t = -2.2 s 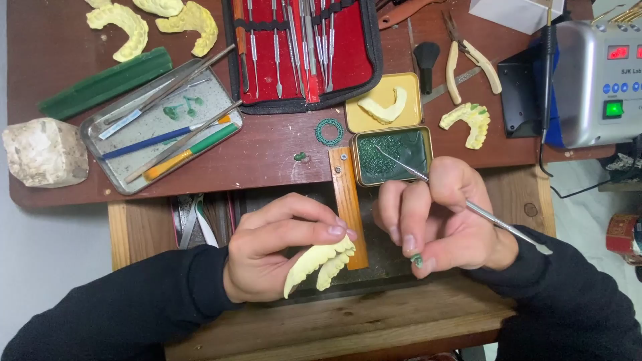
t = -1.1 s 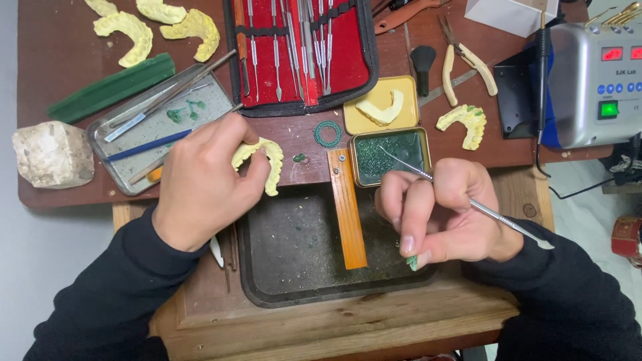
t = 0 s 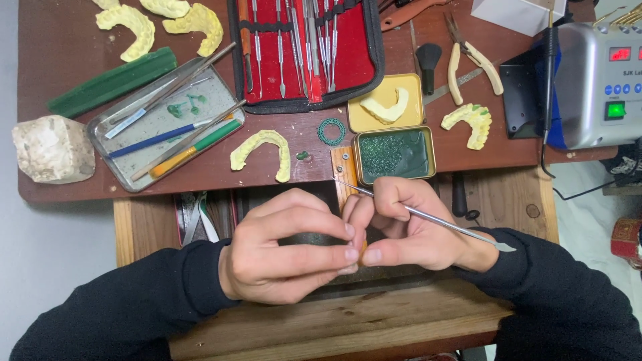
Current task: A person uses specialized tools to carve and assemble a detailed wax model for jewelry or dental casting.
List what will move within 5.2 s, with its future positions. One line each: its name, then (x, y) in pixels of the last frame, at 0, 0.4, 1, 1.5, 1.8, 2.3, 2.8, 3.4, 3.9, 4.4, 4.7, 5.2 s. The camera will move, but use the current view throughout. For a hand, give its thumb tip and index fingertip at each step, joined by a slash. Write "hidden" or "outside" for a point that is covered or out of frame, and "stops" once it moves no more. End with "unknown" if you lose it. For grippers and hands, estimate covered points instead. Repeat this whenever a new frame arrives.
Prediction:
small green wax tooth pattern: (365, 249) (335, 237) (335, 245) (339, 242) hidden hidden hidden hidden hidden hidden hidden (327, 233)
steel wax carver with spear tip: (425, 216) (447, 234) (451, 249) (433, 194) (346, 70) hidden hidden hidden hidden hidden hidden hidden
steel carver with thin curved tips: hidden hidden hidden hidden hidden hidden hidden hidden hidden hidden (442, 39) (465, 266)
left hand: (349, 265)/(355, 254) (341, 252)/(327, 238) (343, 263)/(323, 243) (344, 257)/(334, 247) (344, 249)/(342, 245) (338, 237)/(340, 238) (335, 232)/(339, 234) (337, 230)/(327, 219) (335, 225)/(327, 219) (332, 218)/(326, 214) (329, 219)/(321, 212) (338, 241)/(322, 223)
right hand: (367, 255)/(403, 220) (404, 240)/(397, 228) (381, 255)/(392, 248) (396, 192)/(375, 153) (347, 30)/(353, 40) (313, 7)/(317, 25) (308, 12)/(320, 7) (323, 94)/(326, 97) (303, 80)/(291, 78) outside (330, 30)/(350, 26) (382, 263)/(399, 236)

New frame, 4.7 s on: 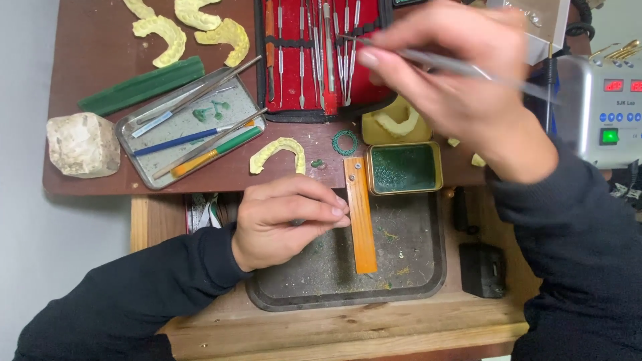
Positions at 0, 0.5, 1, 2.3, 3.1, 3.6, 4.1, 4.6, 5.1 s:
small green wax tooth pattern: hidden (346, 235) (345, 246) (346, 255) (348, 258) stops
steel carver with thin curved tips: (459, 67) (477, 268) (458, 275) (454, 294) (453, 296) stops
left hand: (347, 223)/(341, 216) (355, 244)/(343, 225) (352, 253)/(331, 222) (357, 262)/(331, 231) (351, 268)/(333, 232) stops
right hand: (360, 53)/(378, 51) (398, 265)/(417, 239) (383, 263)/(407, 259) (390, 279)/(387, 267) (390, 284)/(382, 266) (389, 282)/(385, 269) (392, 288)/(382, 271) (392, 293)/(381, 271) (388, 282)/(397, 277)

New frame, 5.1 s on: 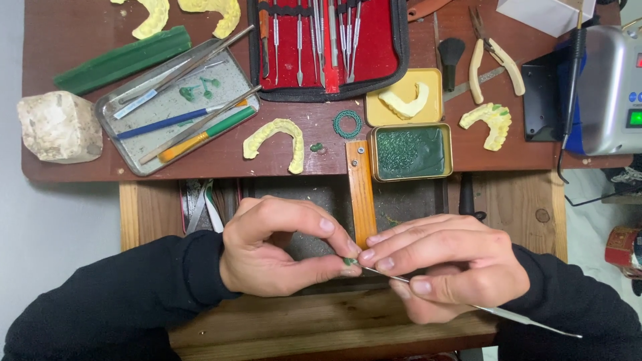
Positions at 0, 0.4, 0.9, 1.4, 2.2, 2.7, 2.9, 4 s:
steel carver with thin curved tips: (467, 303) (467, 312) (440, 326) (439, 325) (441, 329) (442, 329) (484, 314) (473, 317)
left hand: (353, 270)/(330, 229) (357, 258)/(333, 226) (358, 255)/(334, 233) (356, 260)/(334, 237) (359, 260)/(337, 241) (360, 263)/(338, 244) (359, 268)/(335, 241) (355, 269)/(338, 248)
right hand: (391, 281)/(402, 277) (395, 286)/(383, 268) (386, 299)/(378, 273) (394, 294)/(381, 275) (392, 291)/(381, 275) (393, 296)/(382, 278) (402, 283)/(397, 275) (410, 294)/(389, 278)

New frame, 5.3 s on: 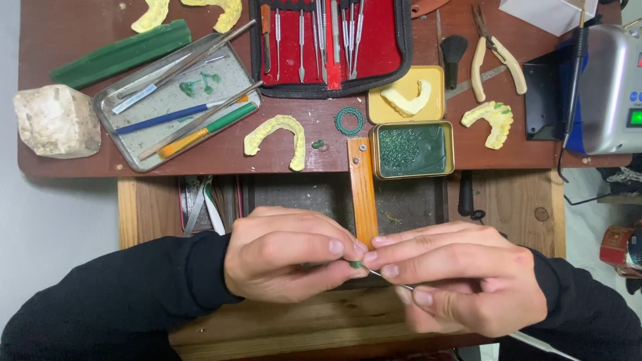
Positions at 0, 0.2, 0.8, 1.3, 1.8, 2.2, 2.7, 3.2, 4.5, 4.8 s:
steel carver with thin curved tips: (476, 318) (480, 317) (464, 323) (445, 331) (463, 323) (500, 292) (504, 295) (504, 295) (504, 308) (503, 307)
left hand: (355, 271)/(342, 249) (359, 269)/(344, 248) (360, 265)/(343, 245) (358, 266)/(345, 247) (359, 268)/(343, 247) (358, 271)/(346, 252) (337, 273)/(352, 263) (341, 271)/(353, 261) (349, 272)/(353, 258) (355, 273)/(351, 257)
right hand: (411, 293)/(394, 277) (413, 292)/(396, 277) (410, 298)/(393, 279) (394, 295)/(386, 277) (410, 298)/(391, 280) (391, 289)/(436, 281) (390, 275)/(433, 285) (389, 276)/(434, 284) (407, 268)/(427, 283) (405, 273)/(428, 286)

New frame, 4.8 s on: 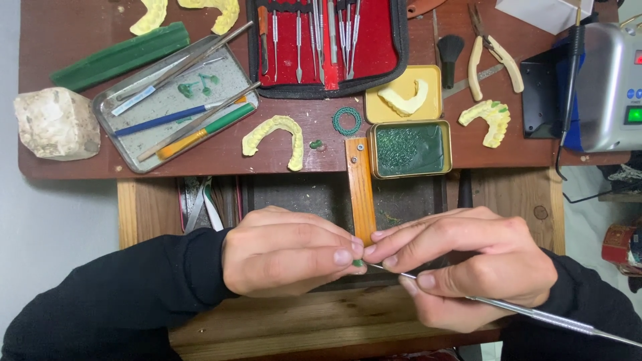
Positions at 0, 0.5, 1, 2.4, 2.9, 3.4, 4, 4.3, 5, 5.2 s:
right hand: (402, 271)/(424, 284) (402, 272)/(420, 284) (405, 275)/(425, 286) (399, 271)/(423, 283) (395, 273)/(425, 285) (395, 276)/(430, 286) (383, 276)/(421, 285) (388, 273)/(420, 284) (390, 274)/(425, 286) (403, 281)/(428, 287)

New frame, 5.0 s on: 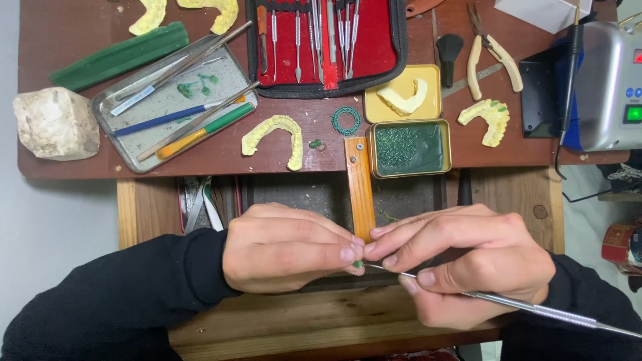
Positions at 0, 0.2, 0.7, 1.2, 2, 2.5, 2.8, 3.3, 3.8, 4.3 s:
steel carver with thin curved tips: (501, 300) (503, 303) (465, 323) (465, 316) (466, 316) (469, 318) (470, 320) (486, 316) (473, 320) (475, 312)
left hand: (347, 268)/(355, 254) (346, 266)/(349, 257) (353, 277)/(344, 239) (352, 277)/(345, 240) (354, 280)/(346, 242) (354, 282)/(348, 247) (357, 282)/(348, 247) (355, 281)/(351, 259) (353, 286)/(348, 263) (359, 284)/(349, 261)
right hand: (389, 272)/(424, 285) (402, 279)/(427, 285) (403, 313)/(386, 287) (399, 308)/(381, 283) (400, 305)/(381, 284) (405, 304)/(386, 285) (408, 303)/(389, 287) (397, 298)/(425, 299) (391, 296)/(411, 299) (387, 289)/(401, 285)

